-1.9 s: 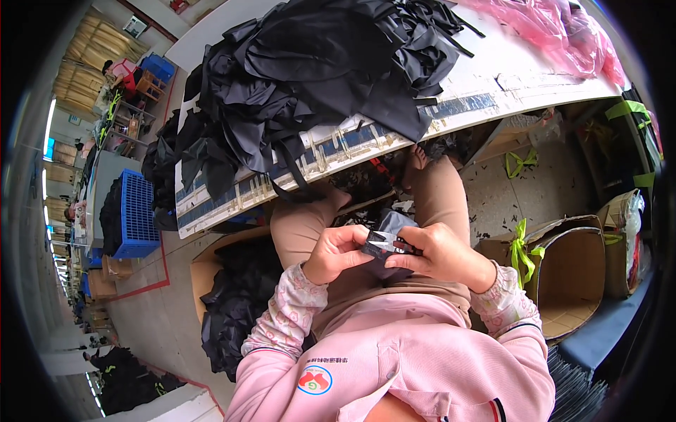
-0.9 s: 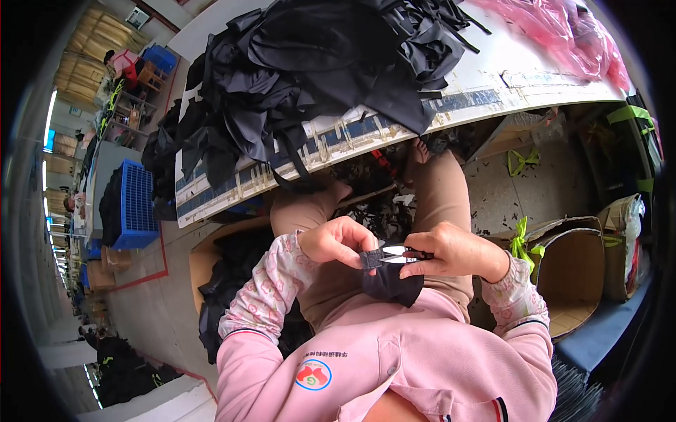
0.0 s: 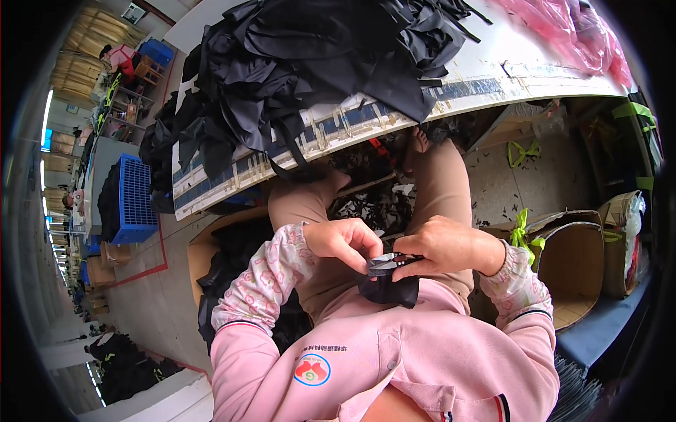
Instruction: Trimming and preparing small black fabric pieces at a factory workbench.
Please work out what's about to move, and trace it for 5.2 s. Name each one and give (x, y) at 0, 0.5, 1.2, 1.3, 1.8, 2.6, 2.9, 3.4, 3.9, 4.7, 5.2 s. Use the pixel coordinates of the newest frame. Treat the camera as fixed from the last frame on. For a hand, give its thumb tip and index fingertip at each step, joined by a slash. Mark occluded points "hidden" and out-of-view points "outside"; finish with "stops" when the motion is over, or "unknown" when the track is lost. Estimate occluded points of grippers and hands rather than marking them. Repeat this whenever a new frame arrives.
metal thread snips: (391, 262) (407, 227) (398, 225) (399, 226) (410, 213) (398, 206) (386, 217) (391, 226) (398, 193) (363, 217) (395, 181)
black fabric piece: (388, 285) (397, 254) (387, 207) (388, 207) (376, 215) (313, 323) hidden hidden hidden hidden hidden
black fabric piece: hidden hidden hidden hidden hidden hidden hidden (209, 127) (246, 145) (331, 210) (454, 283)
left hand: (367, 273)/(375, 274) (372, 256)/(380, 254) (376, 225)/(380, 220) (378, 226)/(382, 222) (367, 226)/(365, 221) (319, 336)/(306, 321) (306, 325)/(303, 321) (225, 131)/(220, 138) (282, 190)/(277, 191) (301, 196)/(307, 184) (298, 154)/(286, 140)
right hand: (401, 278)/(418, 259) (405, 251)/(427, 238) (393, 244)/(416, 230) (392, 243)/(415, 231) (404, 230)/(429, 226) (395, 218)/(414, 213) (384, 230)/(400, 220) (388, 240)/(400, 227) (391, 204)/(403, 201) (341, 248)/(341, 243) (565, 290)/(553, 316)

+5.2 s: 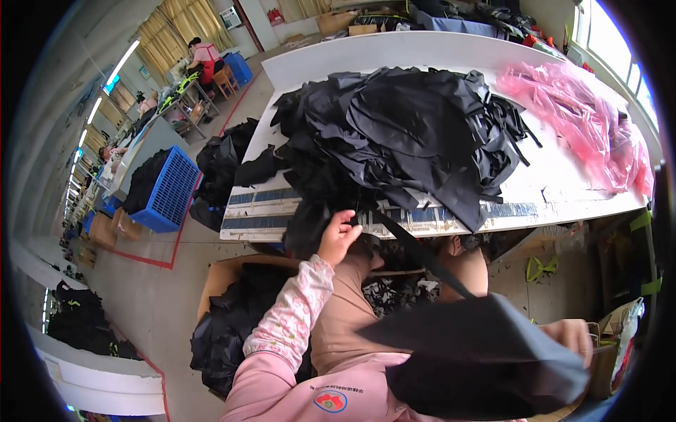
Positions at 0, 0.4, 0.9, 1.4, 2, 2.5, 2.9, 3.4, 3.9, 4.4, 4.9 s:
metal thread snips: (456, 277) (484, 257) (518, 230) hidden hidden (452, 278) (461, 280) (473, 283) (481, 274) (470, 277) (454, 277)
black fabric piece: (481, 353) (596, 306) (441, 301) (432, 263) (425, 277) (420, 289) (434, 278) (422, 261) (425, 276) (402, 283) (263, 374)
left hand: (362, 228)/(354, 213) (328, 194)/(330, 198) (345, 235)/(355, 238) (407, 270)/(411, 255) (400, 279)/(401, 264) (395, 288)/(398, 273) (395, 280)/(407, 286) (385, 264)/(394, 249) (396, 284)/(387, 258) (358, 281)/(348, 252) (254, 384)/(251, 385)
right hand: (555, 361)/(545, 378) (578, 293)/(578, 281) (496, 237)/(493, 219) (447, 276)/(447, 266) (456, 275)/(457, 283) (429, 288)/(431, 282) (435, 294)/(436, 286) (451, 284)/(450, 274) (459, 280)/(463, 282) (455, 278)/(454, 278) (443, 278)/(443, 283)

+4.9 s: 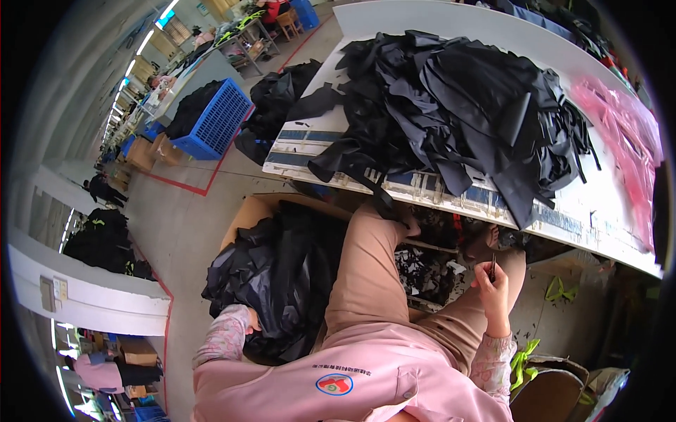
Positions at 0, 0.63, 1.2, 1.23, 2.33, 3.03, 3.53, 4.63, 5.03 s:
metal thread snips: (492, 270) (489, 286) (523, 254) (530, 253) hidden hidden (483, 284) (480, 271) (487, 275)
black fabric piece: (343, 158) (349, 145) (397, 179) (422, 199) (478, 252) (460, 285) (473, 283) (460, 293) (455, 298)
left hand: (261, 322)/(257, 322) (314, 137)/(316, 126) (367, 240)/(363, 208) (397, 264)/(402, 243) (476, 300)/(476, 273) (443, 280)/(451, 271) (454, 279)/(458, 272) (447, 285)/(456, 272) (443, 295)/(451, 288)
right hand: (481, 267)/(480, 272) (477, 286)/(476, 289) (502, 252)/(504, 235) (509, 249)/(513, 226) (511, 250)/(521, 233) (513, 272)/(516, 262) (467, 286)/(480, 271) (464, 281)/(470, 279) (461, 284)/(467, 278)

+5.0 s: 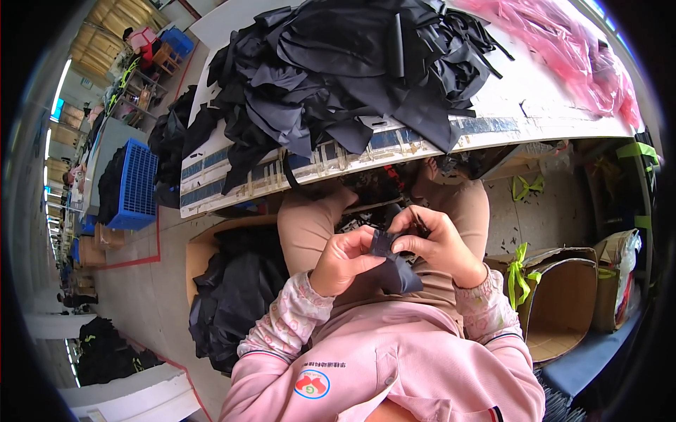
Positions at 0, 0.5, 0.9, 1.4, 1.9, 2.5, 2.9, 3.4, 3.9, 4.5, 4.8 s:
metal thread snips: (417, 222) (413, 207) (384, 245) (385, 243) (388, 242) (387, 244) (387, 242) (389, 244) (404, 237) (400, 247) (402, 251)
black fabric piece: (392, 264) (378, 237) (373, 227) (373, 230) (376, 231) (375, 231) (376, 231) (380, 232) (383, 245) (393, 255) (394, 258)
left hand: (382, 262)/(387, 252) (367, 245)/(365, 237) (365, 239)/(365, 232) (372, 247)/(371, 238) (376, 250)/(375, 241) (376, 249)/(375, 242) (374, 247)/(373, 239) (379, 251)/(377, 242) (374, 251)/(376, 242) (382, 265)/(386, 257) (384, 267)/(387, 261)
right hand: (393, 244)/(397, 235) (403, 224)/(415, 208) (378, 258)/(384, 261) (374, 257)/(395, 251) (380, 254)/(396, 251) (376, 259)/(395, 253) (375, 255)/(394, 252) (380, 253)/(397, 250) (398, 253)/(418, 250) (401, 267)/(423, 253) (404, 268)/(425, 256)

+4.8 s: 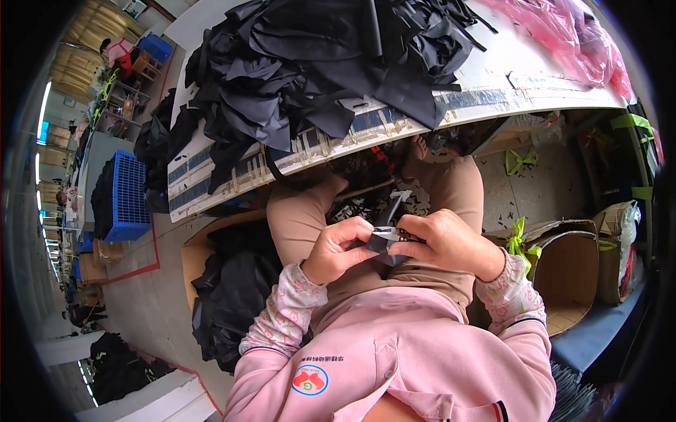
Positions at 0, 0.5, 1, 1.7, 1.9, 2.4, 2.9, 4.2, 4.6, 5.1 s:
metal thread snips: (393, 234) (403, 244) (403, 254) (405, 255) (404, 254) (401, 259) (400, 259) (397, 236) (396, 236) (423, 209)
black fabric piece: (386, 243) (380, 266) (372, 273) (372, 273) (372, 273) (373, 277) (375, 280) (382, 237) (385, 240) (333, 230)
left hand: (375, 253)/(378, 247) (363, 265)/(369, 260) (359, 269)/(361, 267) (361, 270)/(360, 267) (362, 270)/(361, 267) (367, 274)/(369, 272) (371, 278)/(373, 275) (378, 240)/(378, 237) (381, 242)/(380, 239) (316, 226)/(310, 221)
right hand: (396, 253)/(417, 238) (407, 265)/(418, 249) (406, 278)/(415, 257) (407, 278)/(416, 257) (407, 277)/(415, 257) (406, 282)/(413, 259) (405, 279)/(412, 257) (392, 257)/(409, 237) (391, 254)/(411, 241) (414, 224)/(433, 218)

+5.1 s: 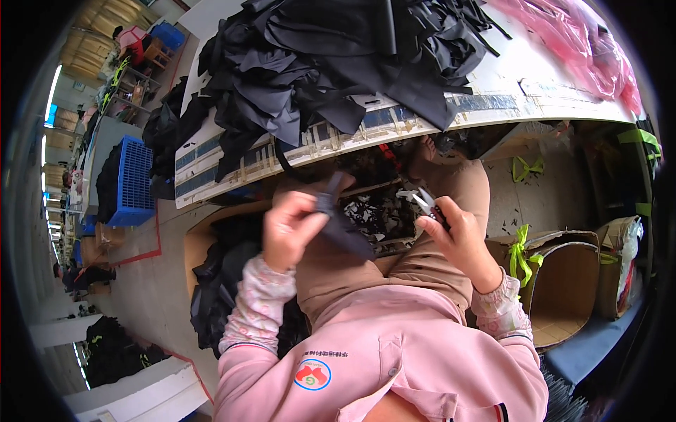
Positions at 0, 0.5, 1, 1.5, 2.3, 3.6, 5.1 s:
metal thread snips: (431, 209) (417, 203) (411, 214) (404, 219) (406, 212) hidden (372, 117)
black fabric piece: (340, 224) (273, 316) hidden hidden hidden hidden hidden
black fabric piece: (193, 119) (193, 119) (193, 119) (193, 121) (99, 270) (533, 252) (347, 159)
left hand: (323, 219)/(318, 213) (281, 335)/(273, 326) (213, 154)/(206, 144) (212, 131)/(210, 132) (66, 277)/(71, 262) (282, 139)/(262, 119) (339, 167)/(346, 158)
right hand: (421, 223)/(440, 218) (412, 215)/(427, 206) (407, 225)/(418, 215) (402, 229)/(411, 218) (381, 212)/(384, 207) (640, 292)/(636, 285) (341, 125)/(343, 92)

